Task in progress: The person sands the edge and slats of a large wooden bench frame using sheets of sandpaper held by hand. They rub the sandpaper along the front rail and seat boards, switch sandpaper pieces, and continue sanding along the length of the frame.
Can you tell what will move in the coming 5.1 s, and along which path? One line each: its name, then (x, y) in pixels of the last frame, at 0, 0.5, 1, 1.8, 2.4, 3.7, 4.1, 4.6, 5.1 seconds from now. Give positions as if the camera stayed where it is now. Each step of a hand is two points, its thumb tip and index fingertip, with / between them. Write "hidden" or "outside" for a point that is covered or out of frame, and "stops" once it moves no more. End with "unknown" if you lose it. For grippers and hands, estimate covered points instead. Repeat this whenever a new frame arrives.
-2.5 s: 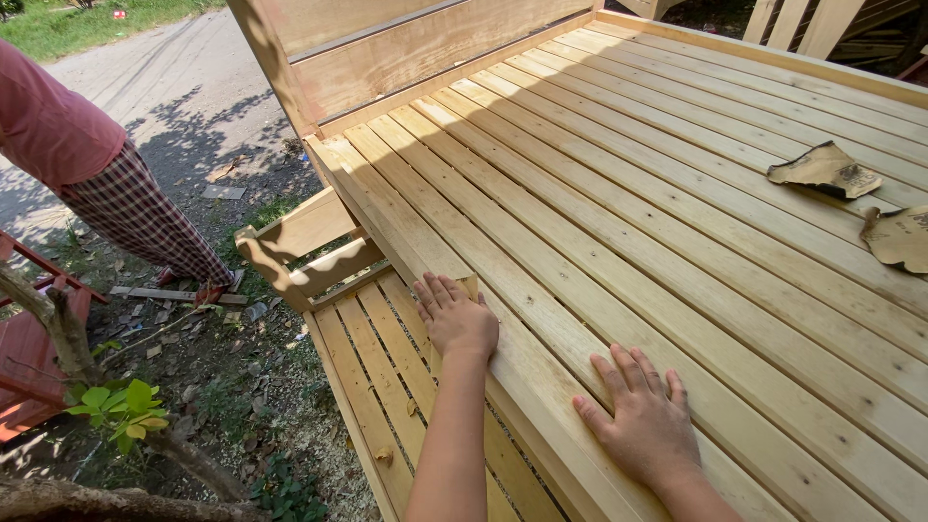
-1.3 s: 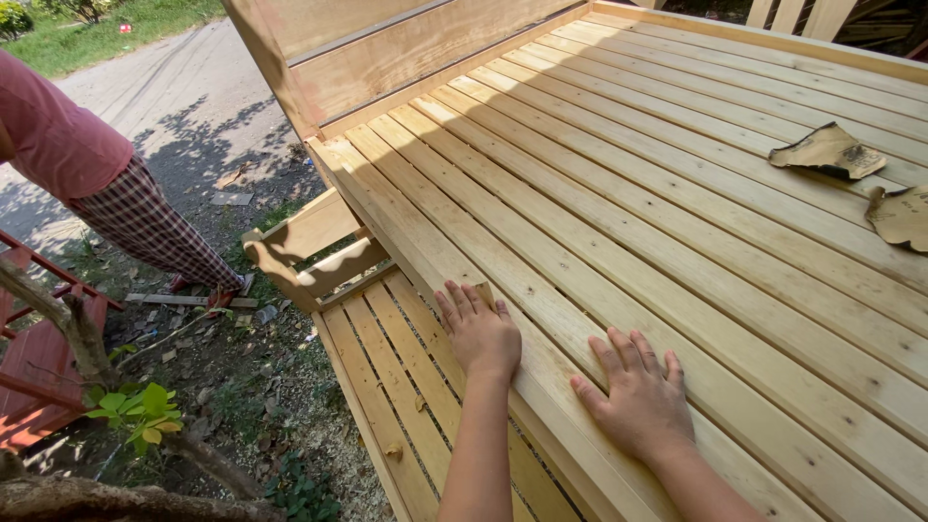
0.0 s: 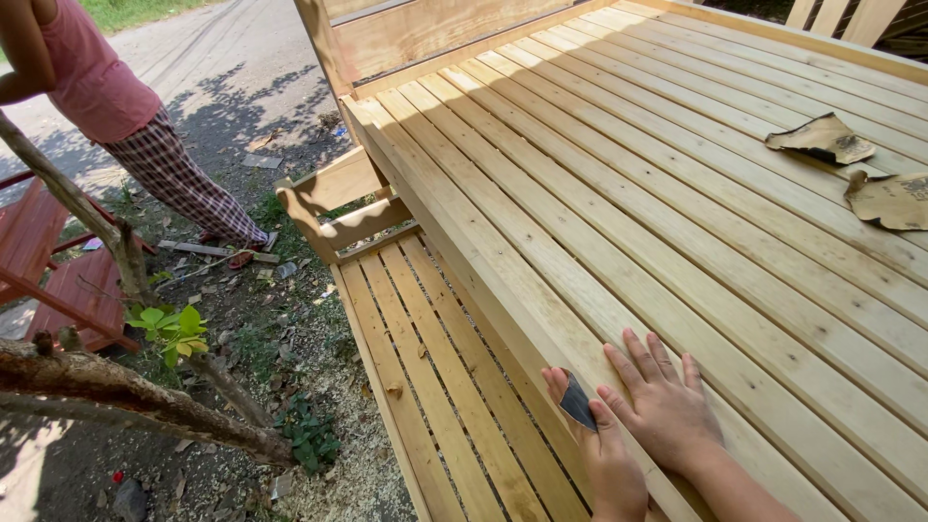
folded dark gray sandpaper: (576, 402) (529, 346) (499, 316) (563, 398) (523, 365) (479, 329) (508, 373) (460, 311) (549, 417)
left hand: (587, 393)/(553, 364) (540, 340)/(517, 317) (507, 317)/(506, 295) (565, 395)/(558, 365) (529, 365)/(563, 345) (482, 323)/(514, 310) (514, 367)/(547, 350) (465, 304)/(494, 293) (554, 414)/(590, 398)
right hand: (600, 394)/(607, 341) (585, 372)/(584, 325) (577, 370)/(585, 323) (581, 373)/(576, 334) (566, 381)/(564, 333) (559, 372)/(563, 329) (556, 375)/(560, 331) (550, 376)/(550, 329) (550, 353)/(551, 316)

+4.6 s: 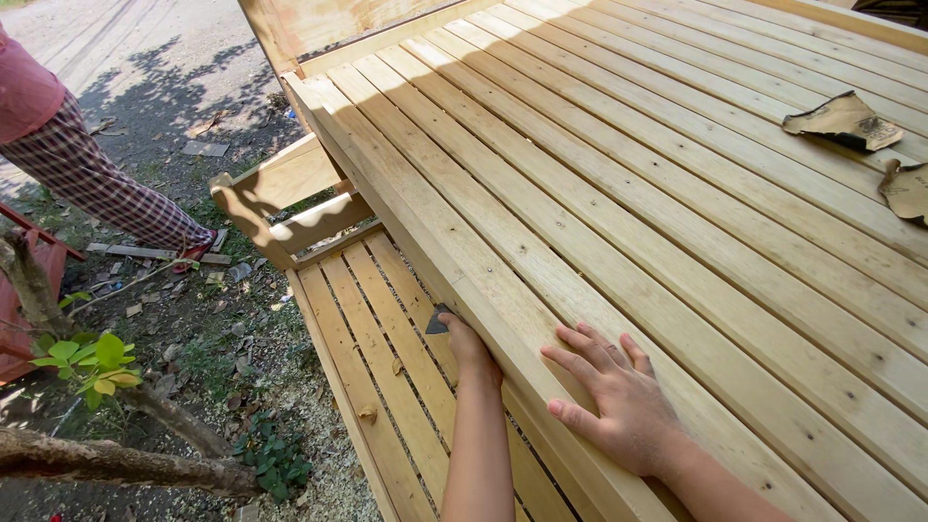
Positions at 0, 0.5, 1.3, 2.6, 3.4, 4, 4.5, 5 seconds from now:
folded dark gray sandpaper: (438, 320) (544, 437) (443, 324) (425, 298) (415, 280) (453, 320) (454, 313) (431, 280)
left hand: (443, 312)/(474, 296) (550, 435)/(586, 412) (445, 314)/(483, 289) (429, 296)/(461, 278) (419, 281)/(454, 263) (445, 306)/(473, 290) (445, 300)/(448, 283) (434, 278)/(472, 260)
right hand: (550, 405)/(545, 345) (546, 375)/(543, 327) (509, 357)/(511, 307) (463, 297)/(466, 256) stops

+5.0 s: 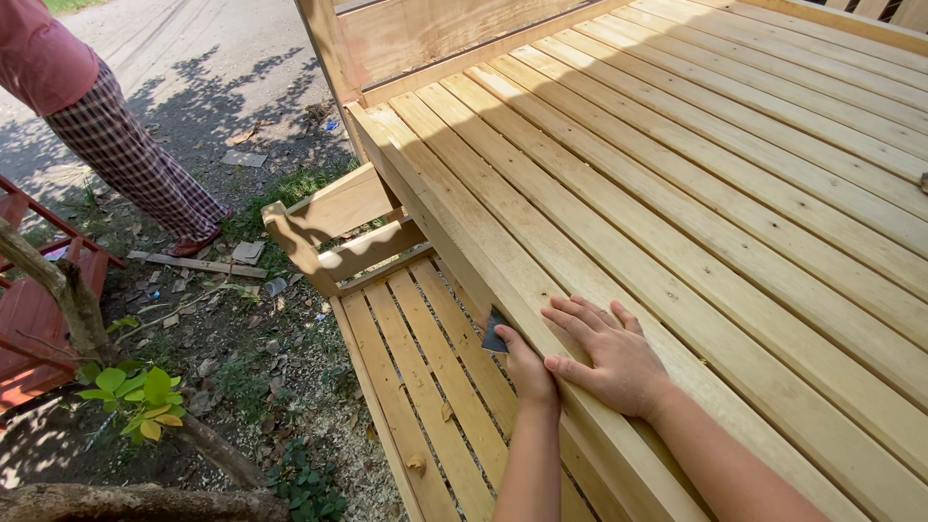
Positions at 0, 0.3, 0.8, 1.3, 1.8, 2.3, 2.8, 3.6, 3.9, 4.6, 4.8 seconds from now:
folded dark gray sandpaper: (496, 332) (542, 398) (497, 334) (530, 366) (543, 369) (510, 293) (625, 424) (540, 329) (487, 275) (485, 319) (510, 350)
left hand: (502, 333)/(539, 310) (529, 375)/(536, 350) (507, 337)/(542, 322) (523, 351)/(520, 318) (554, 367)/(525, 339) (523, 283)/(490, 265) (644, 424)/(605, 383) (549, 322)/(505, 308) (493, 266)/(455, 261) (490, 312)/(500, 290) (516, 350)/(510, 320)
right hand: (546, 364)/(545, 310) (545, 366)/(544, 311) (545, 360)/(546, 309) (560, 337)/(547, 306) (600, 341)/(598, 306) (643, 367)/(650, 322) (687, 391)/(693, 344) (635, 398)/(642, 346) (583, 365)/(580, 321) (566, 340)/(569, 297) (563, 338)/(567, 294)

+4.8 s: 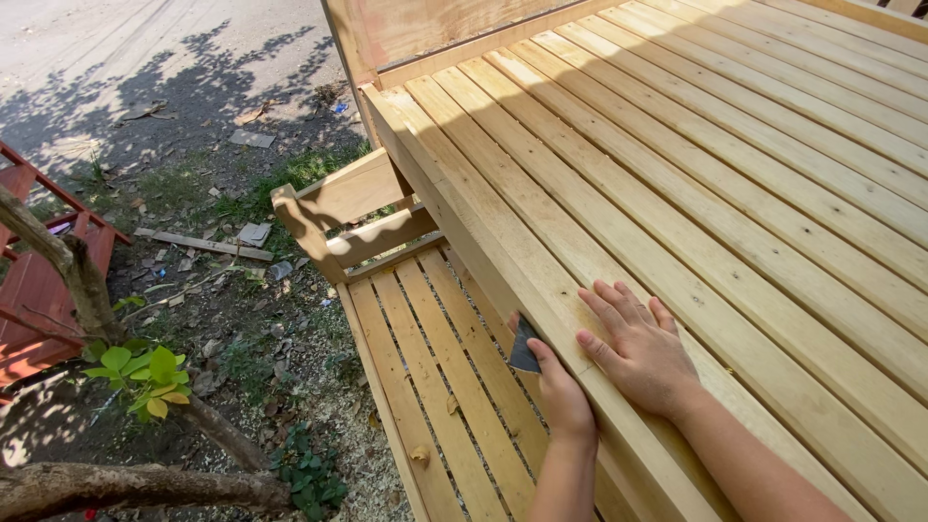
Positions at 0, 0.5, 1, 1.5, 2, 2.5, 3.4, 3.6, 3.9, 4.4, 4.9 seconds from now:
folded dark gray sandpaper: (523, 347) (555, 387) (537, 390) (518, 376) (524, 380) (475, 306) (530, 345) (563, 378) (560, 388) (610, 458) outside
left hand: (530, 347)/(523, 316) (550, 378)/(558, 344) (532, 371)/(551, 348) (518, 360)/(546, 347) (532, 373)/(560, 365) (482, 302)/(512, 295) (535, 344)/(528, 314) (573, 375)/(555, 338) (573, 394)/(557, 353) (629, 468)/(665, 428) outside/(698, 481)
right hand: (579, 337)/(584, 291) (577, 339)/(585, 291) (571, 345)/(578, 291) (569, 355)/(580, 297) (571, 358)/(581, 301) (574, 362)/(578, 306) (577, 350)/(582, 300) (598, 366)/(600, 312) (638, 405)/(639, 349) (717, 481)/(715, 409) (719, 497)/(715, 425)

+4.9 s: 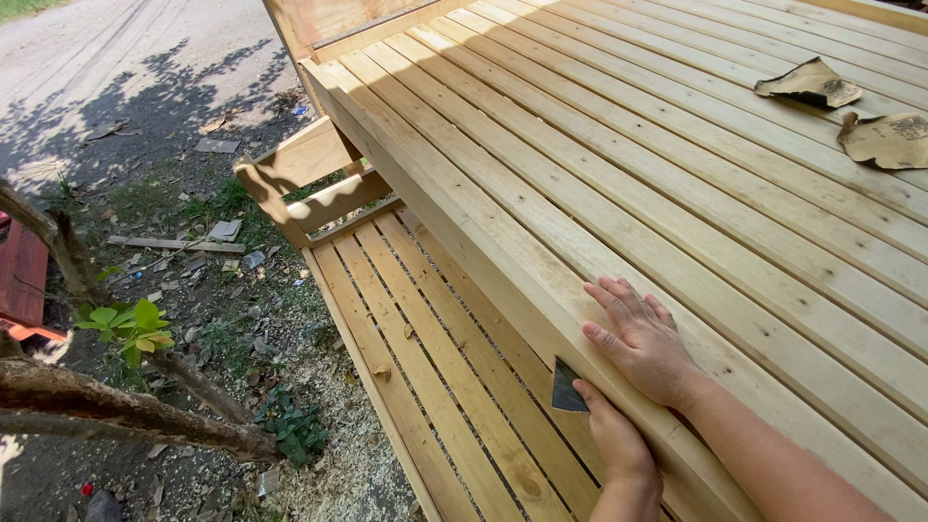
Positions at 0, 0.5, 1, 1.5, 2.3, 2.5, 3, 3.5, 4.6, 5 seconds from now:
folded dark gray sandpaper: (567, 389) (539, 370) (459, 288) (401, 225) (420, 242) (414, 234) (436, 270) (427, 267) (433, 252) (436, 250)
left hand: (561, 366)/(589, 339) (545, 361)/(576, 344) (461, 273)/(494, 263) (400, 207)/(431, 201) (408, 228)/(434, 216) (405, 226)/(433, 214) (408, 231)/(436, 221) (410, 232)/(428, 229) (410, 222)/(441, 215) (410, 222)/(443, 212)
right hand: (589, 331)/(591, 287) (577, 339)/(582, 290) (511, 291)/(513, 251) (441, 224)/(449, 192) (439, 213)/(448, 184) (439, 212)/(447, 182) (438, 212)/(445, 182) (435, 210)/(443, 182) (438, 207)/(446, 177) (444, 206)/(451, 176)

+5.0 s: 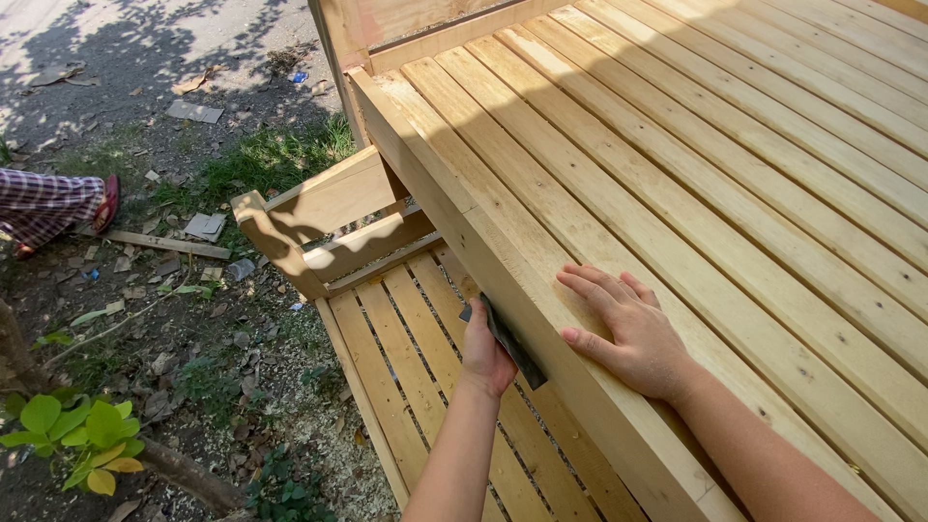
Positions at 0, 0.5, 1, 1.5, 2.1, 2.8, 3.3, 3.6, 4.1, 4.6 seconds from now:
folded dark gray sandpaper: (506, 339) (515, 343) (538, 377) (501, 339) (467, 261) (597, 352) (585, 333) (563, 312) (555, 305) (448, 203)
left hand: (474, 299)/(516, 287) (485, 293)/(524, 279) (502, 321)/(542, 305) (503, 326)/(531, 310) (477, 261)/(503, 245) (607, 341)/(562, 302) (594, 318)/(547, 280) (579, 302)/(534, 267) (576, 298)/(522, 266) (465, 198)/(420, 192)
right hand: (564, 333)/(563, 274) (563, 322)/(559, 267) (554, 324)/(553, 269) (560, 315)/(553, 270) (567, 313)/(558, 269) (609, 278)/(602, 235) (595, 309)/(609, 255) (595, 310)/(613, 258) (588, 310)/(609, 259) (536, 288)/(551, 235)

